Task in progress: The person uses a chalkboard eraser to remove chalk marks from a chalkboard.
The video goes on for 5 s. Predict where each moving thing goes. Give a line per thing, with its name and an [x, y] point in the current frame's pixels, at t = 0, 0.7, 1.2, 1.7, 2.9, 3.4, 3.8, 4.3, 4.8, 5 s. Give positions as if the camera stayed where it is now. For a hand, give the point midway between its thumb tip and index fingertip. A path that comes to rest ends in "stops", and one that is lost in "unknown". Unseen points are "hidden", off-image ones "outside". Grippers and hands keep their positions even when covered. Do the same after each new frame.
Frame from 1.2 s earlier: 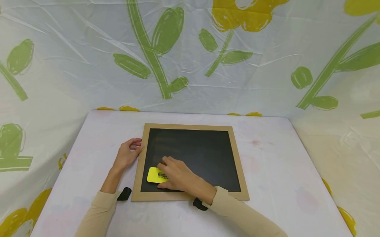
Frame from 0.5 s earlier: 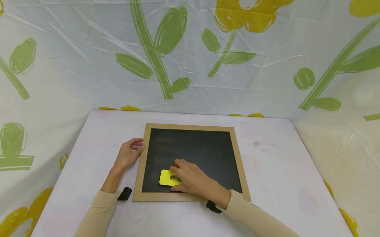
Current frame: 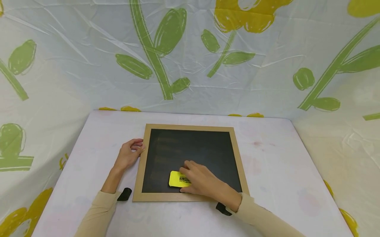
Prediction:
yellow and black chalkboard eraser: [181, 180] [191, 177] [197, 172] [202, 169] [225, 156] [236, 151] [243, 149] [252, 147] [260, 145] [262, 146]
right hand: [186, 182] [196, 180] [201, 175] [207, 171] [229, 155] [241, 148] [248, 145] [259, 143] [269, 142] [270, 142]

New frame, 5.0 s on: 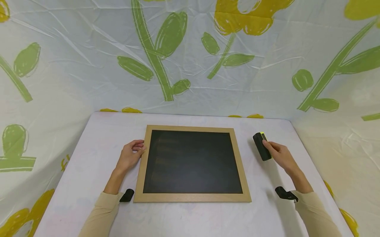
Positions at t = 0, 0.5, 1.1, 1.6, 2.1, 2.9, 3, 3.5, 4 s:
yellow and black chalkboard eraser: [262, 146] [265, 146] [268, 145] [270, 145] [270, 144] [267, 141] [268, 141] [268, 142] [265, 145]
right hand: [270, 143] [272, 142] [273, 138] [277, 134] [277, 134] [278, 140] [278, 138] [279, 138] [276, 141]

